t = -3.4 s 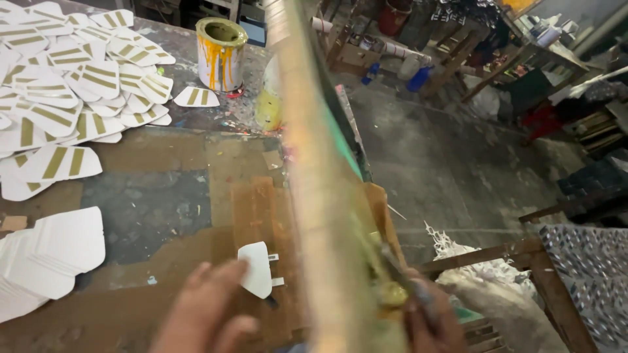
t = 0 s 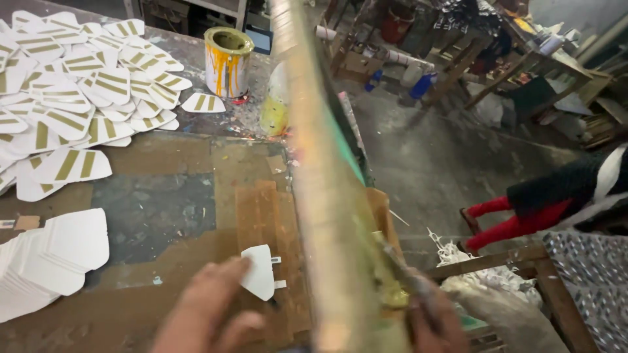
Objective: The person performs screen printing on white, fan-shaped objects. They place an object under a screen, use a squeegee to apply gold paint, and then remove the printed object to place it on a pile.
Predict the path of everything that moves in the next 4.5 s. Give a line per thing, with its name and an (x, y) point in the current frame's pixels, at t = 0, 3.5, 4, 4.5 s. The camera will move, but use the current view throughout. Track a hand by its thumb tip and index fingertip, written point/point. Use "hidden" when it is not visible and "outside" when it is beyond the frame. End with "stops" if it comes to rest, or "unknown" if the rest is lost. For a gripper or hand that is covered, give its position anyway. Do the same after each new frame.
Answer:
white fan-shaped piece: (78, 240) (196, 250) (239, 258) (252, 266)
left hand: (253, 323)/(239, 269) (197, 284)/(200, 264) (273, 315)/(257, 264) (220, 317)/(210, 257)

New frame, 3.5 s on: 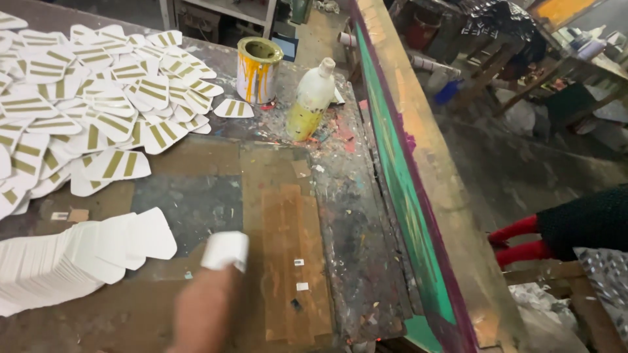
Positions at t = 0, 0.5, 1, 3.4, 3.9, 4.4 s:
wooden screen printing frame: hidden hidden (343, 204) hidden hidden (329, 206)
small squeegee: hidden hidden (412, 294) hidden hidden (392, 289)
white fan-shaped piece: (226, 253) (266, 263) (281, 272) hidden hidden hidden
white fan-shaped piece: (154, 233) (154, 233) (154, 233) (171, 241) (282, 264) hidden
left hand: (225, 286)/(229, 267) (297, 323)/(283, 270) (250, 319)/(242, 260) (226, 295)/(198, 254) (311, 329)/(298, 275) (248, 315)/(236, 250)

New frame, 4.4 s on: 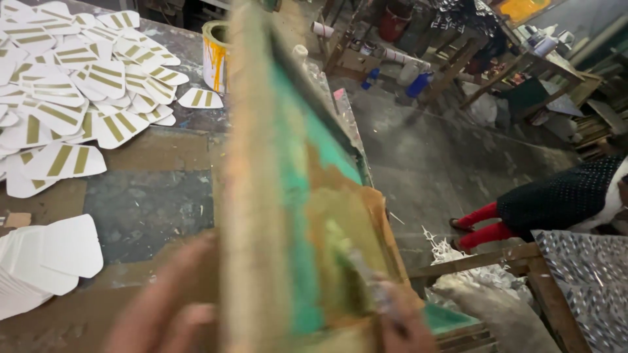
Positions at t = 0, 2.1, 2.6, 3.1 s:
white fan-shaped piece: (74, 245) (59, 246) (240, 250) (260, 267)
left hand: (215, 313)/(202, 247) (148, 276)/(94, 249) (276, 303)/(258, 255) (249, 320)/(242, 264)

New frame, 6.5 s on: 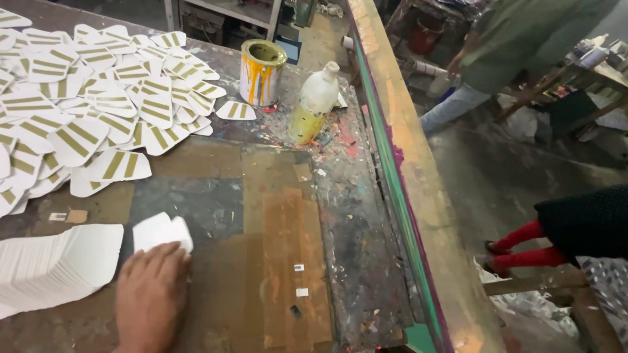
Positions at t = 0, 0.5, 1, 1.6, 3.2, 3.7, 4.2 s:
white fan-shaped piece: (175, 237) (267, 257) (276, 271) hidden (180, 90) hidden hidden
white fan-shaped piece: (150, 233) (141, 235) (141, 235) (141, 235) (141, 235) (278, 254) hidden
left hand: (192, 272)/(196, 258) (300, 319)/(283, 267) (233, 310)/(226, 262) (166, 306)/(132, 280) (181, 209)/(167, 195) (310, 314)/(288, 262) (226, 295)/(221, 241)

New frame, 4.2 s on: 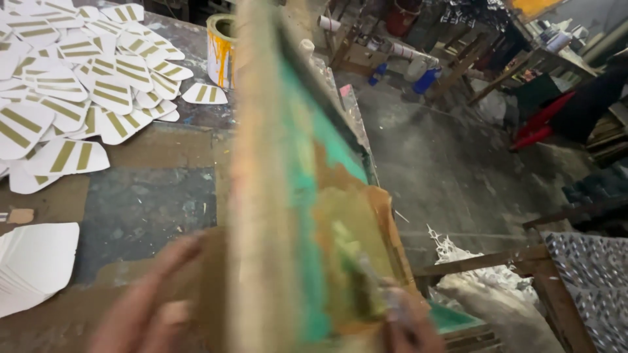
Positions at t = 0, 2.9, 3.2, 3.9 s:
white fan-shaped piece: (47, 255) (262, 260) (268, 265) hidden
left hand: (197, 307)/(192, 247) (295, 320)/(282, 276) (261, 324)/(245, 268) (144, 293)/(114, 267)

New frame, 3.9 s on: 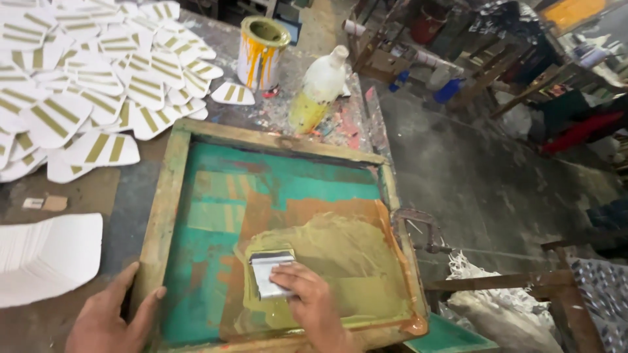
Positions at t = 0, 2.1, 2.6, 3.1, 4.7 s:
wooden screen printing frame: (280, 238) hidden hidden (331, 200) (268, 239)
small squeegee: (273, 274) hidden hidden (403, 289) (284, 314)
white fan-shaped piece: (73, 247) (207, 251) (279, 257) (280, 271) hidden
white fan-shaped piece: hidden (187, 255) (148, 244) stops
left hand: (163, 291)/(136, 264) (253, 291)/(229, 243) (310, 324)/(293, 270) (225, 317)/(226, 251) (155, 314)/(123, 287)

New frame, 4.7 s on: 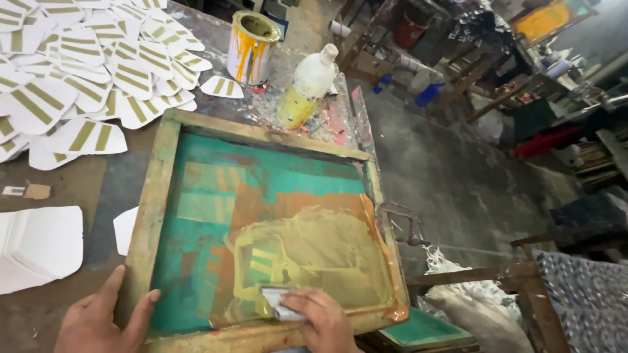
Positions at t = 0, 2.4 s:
white fan-shaped piece: (126, 231) (266, 274)
left hand: (152, 302)/(120, 274) (279, 319)/(283, 285)

